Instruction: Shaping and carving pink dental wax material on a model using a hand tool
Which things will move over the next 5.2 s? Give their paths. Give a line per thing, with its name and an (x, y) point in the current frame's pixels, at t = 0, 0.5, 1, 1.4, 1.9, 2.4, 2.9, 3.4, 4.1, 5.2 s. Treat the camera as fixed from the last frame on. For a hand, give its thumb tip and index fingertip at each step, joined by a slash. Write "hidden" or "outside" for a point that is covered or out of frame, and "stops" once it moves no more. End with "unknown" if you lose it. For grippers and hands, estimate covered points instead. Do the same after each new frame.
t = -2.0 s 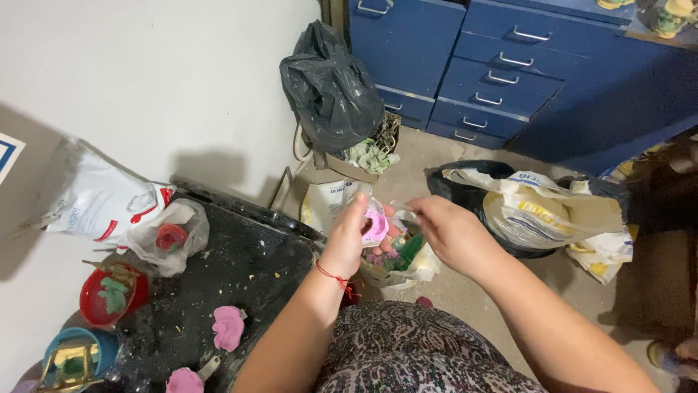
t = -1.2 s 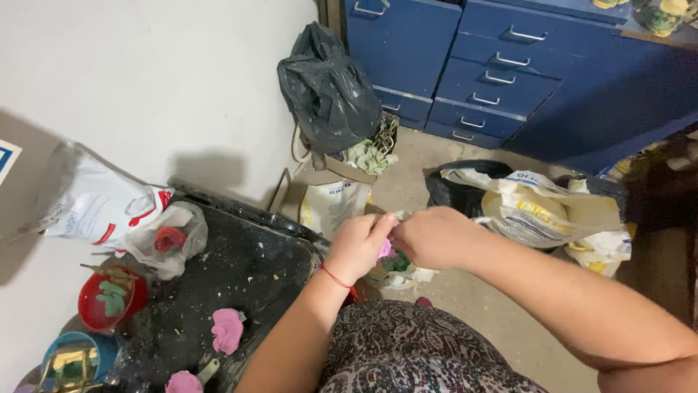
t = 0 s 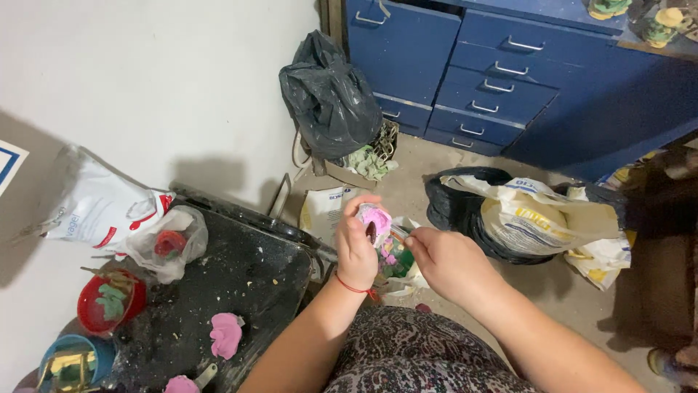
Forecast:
U-shaped dental impression tray: (374, 224) (368, 225) (376, 237) (374, 236) (353, 223) (355, 223) (370, 224) (374, 230) (371, 225) (373, 216)
thin metal carving tool: (400, 238) (398, 240) (393, 235) (397, 234) (402, 232) (403, 211) (381, 224) (383, 228) (387, 220) (382, 205)
left hand: (342, 220)/(376, 204) (329, 211)/(371, 207) (349, 222)/(386, 222) (351, 224)/(388, 228) (320, 204)/(362, 205) (325, 204)/(364, 204) (344, 227)/(381, 207) (353, 233)/(390, 216) (345, 208)/(383, 205) (364, 195)/(389, 204)
right hand: (412, 243)/(409, 240) (410, 243)/(408, 241) (389, 247)/(399, 255) (380, 240)/(394, 256) (395, 239)/(410, 244) (406, 217)/(413, 222) (373, 234)/(397, 242) (374, 239)/(396, 252) (391, 232)/(388, 226) (397, 216)/(391, 210)

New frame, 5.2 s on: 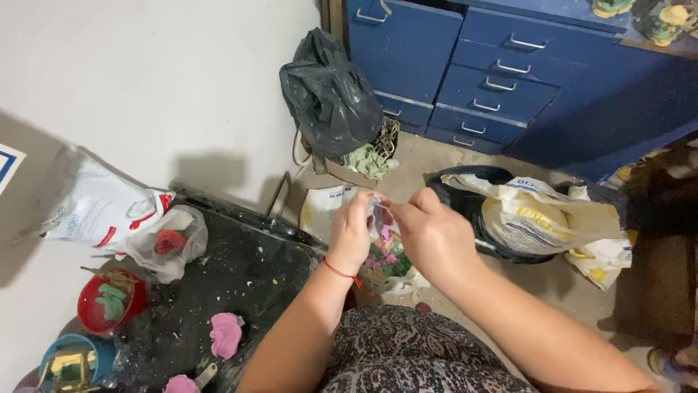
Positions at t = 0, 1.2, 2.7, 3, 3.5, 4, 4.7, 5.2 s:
U-shaped dental impression tray: (375, 216) (373, 220) (370, 214) (367, 211) (373, 211) (375, 210) (374, 200) (361, 207)
thin metal carving tool: (384, 205) (391, 226) (389, 213) (392, 218) (386, 232) (395, 218) (390, 220) (386, 224)
left hand: (365, 196)/(391, 204) (360, 194)/(394, 206) (346, 194)/(386, 197) (343, 190)/(385, 196) (349, 189)/(389, 195) (357, 188)/(394, 201) (360, 179)/(394, 189) (329, 198)/(374, 190)
right hand: (400, 216)/(393, 211) (404, 229)/(405, 236) (401, 233)/(397, 228) (396, 236)/(395, 235) (397, 248)/(394, 244) (404, 238)/(403, 239) (403, 238)/(397, 229) (392, 240)/(389, 237)

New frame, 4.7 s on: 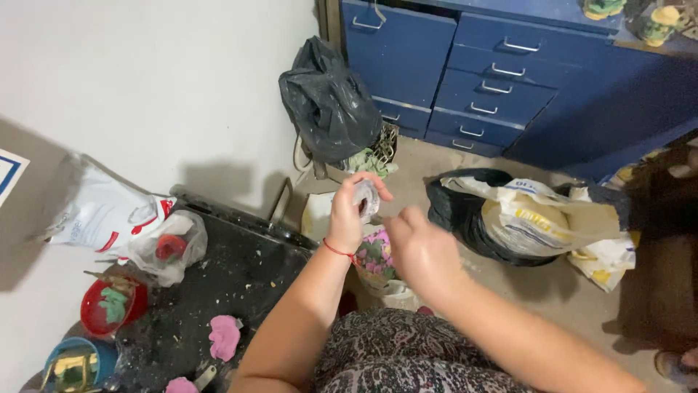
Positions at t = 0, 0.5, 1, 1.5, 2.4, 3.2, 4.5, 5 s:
U-shaped dental impression tray: (366, 200) (353, 207) (356, 203) (386, 213) (384, 209) (394, 239) hidden outside
thin metal carving tool: (383, 219) (379, 223) (368, 229) (413, 216) (425, 212) hidden (326, 294) (310, 358)
left hand: (352, 180)/(386, 189) (322, 198)/(367, 190) (332, 191)/(364, 185) (373, 186)/(379, 193) (375, 206)/(385, 199) (388, 239)/(384, 232) outside outside
right hand: (396, 237)/(389, 228) (385, 240)/(382, 236) (386, 241)/(382, 241) (407, 218)/(405, 215) (413, 214)/(417, 222) (404, 217)/(403, 225) (335, 304)/(318, 288) (311, 373)/(309, 355)

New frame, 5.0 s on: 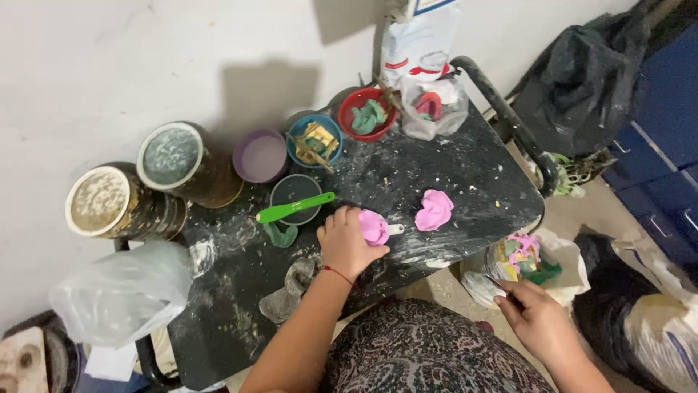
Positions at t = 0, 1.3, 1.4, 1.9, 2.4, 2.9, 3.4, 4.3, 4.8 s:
pink-filled impression tray with white handle: (371, 228) outside outside outside outside outside outside outside (646, 216)
thin metal carving tool: (503, 289) outside outside outside outside outside outside outside outside
left hand: (385, 252)/(358, 213) outside outside outside outside outside outside outside (665, 204)/(660, 202)
right hand: (497, 300)/(499, 286) outside outside outside outside outside outside outside/(693, 250) outside

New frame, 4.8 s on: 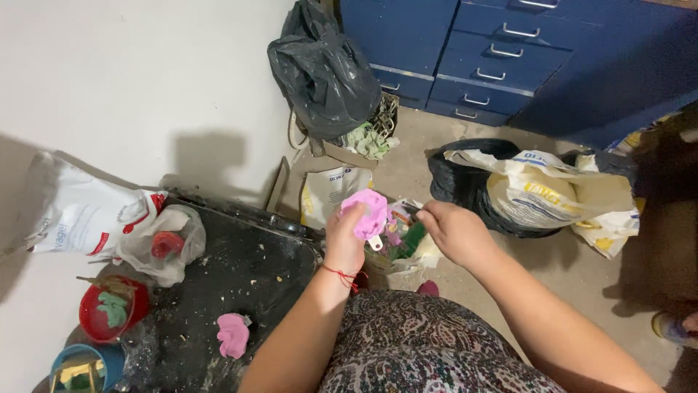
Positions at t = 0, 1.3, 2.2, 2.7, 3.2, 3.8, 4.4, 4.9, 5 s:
pink-filled impression tray with white handle: (365, 214) (389, 220) (370, 208) (384, 223) (388, 223) (395, 219) (378, 216) (392, 216) (395, 215)
thin metal carving tool: (417, 205) hidden (415, 209) (399, 231) (403, 231) (410, 223) (394, 234) hidden hidden
left hand: (362, 203)/(365, 197) (394, 207)/(396, 216) (349, 204)/(365, 176) (367, 220)/(390, 193) (394, 216)/(402, 189) (402, 215)/(410, 187) (380, 222)/(380, 183) (374, 238)/(378, 170) (374, 213)/(372, 173)
right hand: (419, 217)/(422, 213) (394, 238)/(417, 251) (417, 228)/(421, 212) (414, 239)/(421, 242) (410, 242)/(419, 242) (414, 242)/(427, 244) (387, 242)/(393, 256) (401, 228)/(405, 254) (405, 222)/(425, 239)

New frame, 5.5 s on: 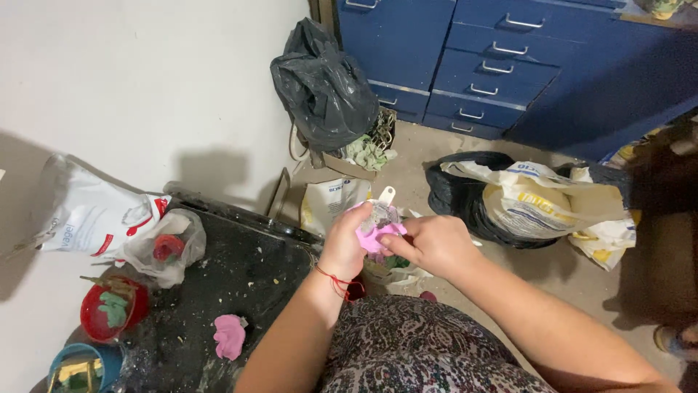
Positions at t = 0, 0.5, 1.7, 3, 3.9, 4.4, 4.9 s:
pink-filled impression tray with white handle: (380, 227) (362, 206) (385, 221) (381, 214) (383, 213) (374, 213) (375, 214)
thin metal carving tool: hidden (397, 217) (407, 200) (392, 218) (408, 187) (393, 216) hidden
left hand: (372, 204)/(374, 209) (345, 197)/(353, 203) (383, 213)/(374, 200) (375, 205)/(367, 198) (380, 209)/(373, 196) (374, 209)/(369, 198) (368, 207)/(362, 197)
right hand: (381, 243)/(412, 246) (405, 231)/(411, 223) (392, 245)/(431, 206) (385, 226)/(406, 235) (395, 206)/(395, 190) (384, 234)/(409, 228) (413, 213)/(418, 215)

